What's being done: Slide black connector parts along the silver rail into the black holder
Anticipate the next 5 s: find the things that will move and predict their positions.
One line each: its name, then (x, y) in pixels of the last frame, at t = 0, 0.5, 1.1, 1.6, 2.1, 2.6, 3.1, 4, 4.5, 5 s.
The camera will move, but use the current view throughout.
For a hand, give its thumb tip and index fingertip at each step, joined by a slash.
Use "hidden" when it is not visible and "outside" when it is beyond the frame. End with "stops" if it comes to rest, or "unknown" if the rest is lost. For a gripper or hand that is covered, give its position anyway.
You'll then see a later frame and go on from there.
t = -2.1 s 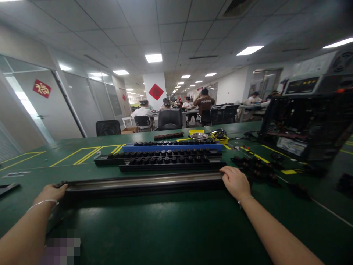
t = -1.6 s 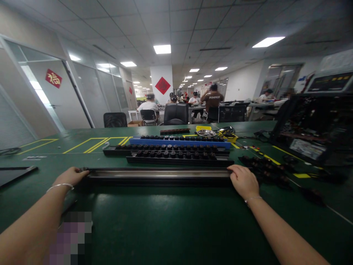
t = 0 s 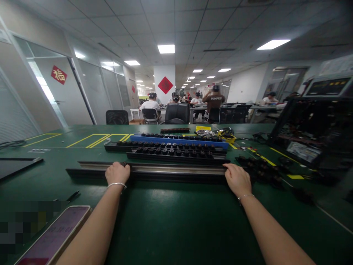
black connector part: (125, 165) (131, 165) (140, 166) (146, 166) (156, 166) (164, 167) (173, 168) (179, 167) (186, 168) (196, 168)
left hand: (127, 166)/(119, 167) (133, 166)/(126, 167) (143, 166)/(137, 166) (151, 166)/(144, 167) (159, 168)/(153, 169) (164, 170)/(160, 169) (169, 174)/(169, 171) (170, 174)/(170, 165) (170, 174)/(169, 165) unknown
right hand: (229, 171)/(223, 166) (229, 170)/(224, 166) (229, 170)/(224, 166) (227, 169)/(223, 166) (224, 169)/(221, 167) (200, 171)/(197, 167) (172, 170)/(174, 164) (177, 168)/(179, 164) (184, 168)/(186, 165) (194, 168)/(196, 164)

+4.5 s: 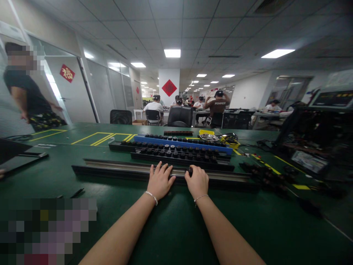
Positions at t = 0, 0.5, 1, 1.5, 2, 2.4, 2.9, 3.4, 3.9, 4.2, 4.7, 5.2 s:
black connector part: (190, 171) (200, 171) (208, 173) (212, 172) (218, 172) (222, 172) (234, 173) (243, 175) (251, 175) (258, 176) (262, 176) hidden
right hand: (188, 171)/(190, 168) (199, 172)/(200, 168) (205, 173)/(206, 168) (209, 174)/(210, 168) (215, 174)/(216, 168) (220, 175)/(221, 169) (232, 175)/(234, 170) (240, 176)/(244, 172) (247, 176)/(251, 172) (253, 176)/(258, 173) (258, 175)/(260, 172) unknown

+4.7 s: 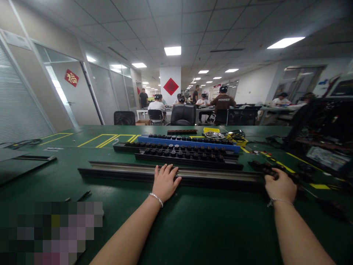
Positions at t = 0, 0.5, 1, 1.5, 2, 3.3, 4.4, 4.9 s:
long black holder with silver rail: (170, 175) (170, 173) (168, 167) (168, 163) (170, 163) (173, 152) stops
short black rail holder with connectors: (187, 158) (187, 158) (187, 158) (183, 155) (184, 152) (163, 175) (158, 176) (157, 177)
black connector part: hidden hidden hidden hidden hidden (207, 177) (207, 177) (187, 180)
left hand: (180, 177)/(178, 168) (181, 177)/(180, 173) (183, 174)/(180, 173) (184, 172)/(181, 172) (184, 171)/(180, 171) (182, 187)/(186, 172) (185, 191)/(187, 174) (182, 192)/(185, 177)

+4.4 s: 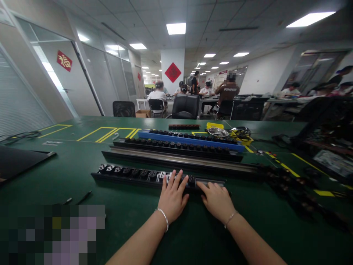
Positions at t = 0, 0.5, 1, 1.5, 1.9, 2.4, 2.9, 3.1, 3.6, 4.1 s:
black connector part: (191, 181) (188, 181) (187, 178) (192, 180) (196, 180) (198, 181) (202, 181) (206, 182) (213, 183) (219, 183)
left hand: (186, 194)/(189, 177) (183, 195)/(186, 180) (178, 184)/(179, 172) (178, 186)/(184, 179) (179, 186)/(184, 180) (179, 186)/(184, 181) stops
right hand: (204, 194)/(198, 184) (194, 193)/(194, 188) (186, 182)/(188, 174) (190, 181)/(191, 176) (194, 181)/(195, 176) (197, 182)/(197, 176) (201, 182)/(201, 177) (204, 183)/(204, 178) (211, 184)/(212, 177) (216, 184)/(218, 181)

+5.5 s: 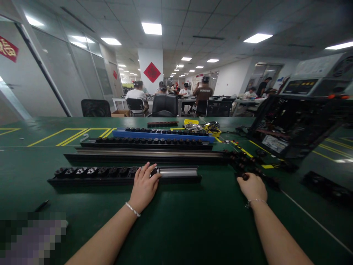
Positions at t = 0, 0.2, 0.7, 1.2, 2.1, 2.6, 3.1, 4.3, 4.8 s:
black connector part: (245, 177) (250, 177) (256, 177) hidden hidden hidden hidden hidden hidden
black connector part with white markings: (156, 172) (156, 172) (156, 171) (156, 171) (167, 170) (170, 171) (176, 170) (183, 169) (187, 169)
left hand: (157, 179)/(161, 176) (156, 179)/(161, 176) (157, 179)/(161, 176) (154, 176)/(156, 169) (158, 183)/(162, 177) (157, 180)/(157, 180) stops
right hand: (240, 177)/(245, 176) (245, 177)/(250, 175) (250, 174)/(256, 173) (198, 177)/(197, 175) (167, 172)/(170, 167) (169, 173)/(171, 170) (174, 172)/(177, 171) (182, 170)/(184, 170) (185, 170)/(187, 170)

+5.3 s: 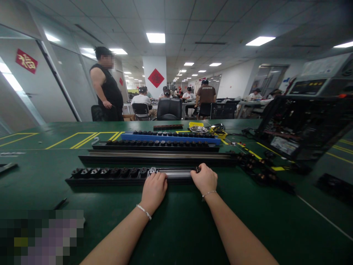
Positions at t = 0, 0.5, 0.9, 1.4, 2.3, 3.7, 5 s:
black connector part with white markings: (197, 170) (201, 169) (203, 169) (208, 169) (270, 186) hidden hidden
black connector part with white markings: (153, 171) (153, 171) (153, 171) (153, 171) (157, 173) (158, 171) (166, 172)
left hand: (165, 180)/(166, 180) (165, 180)/(166, 179) (165, 180)/(166, 179) (165, 180)/(166, 180) (159, 175)/(157, 168) (159, 174)/(157, 169) (164, 178)/(164, 178)
right hand: (196, 171)/(198, 171) (198, 170)/(201, 170) (200, 170)/(202, 170) (205, 170)/(207, 169) (265, 188)/(267, 188) (210, 174)/(208, 175) (210, 176)/(208, 185)

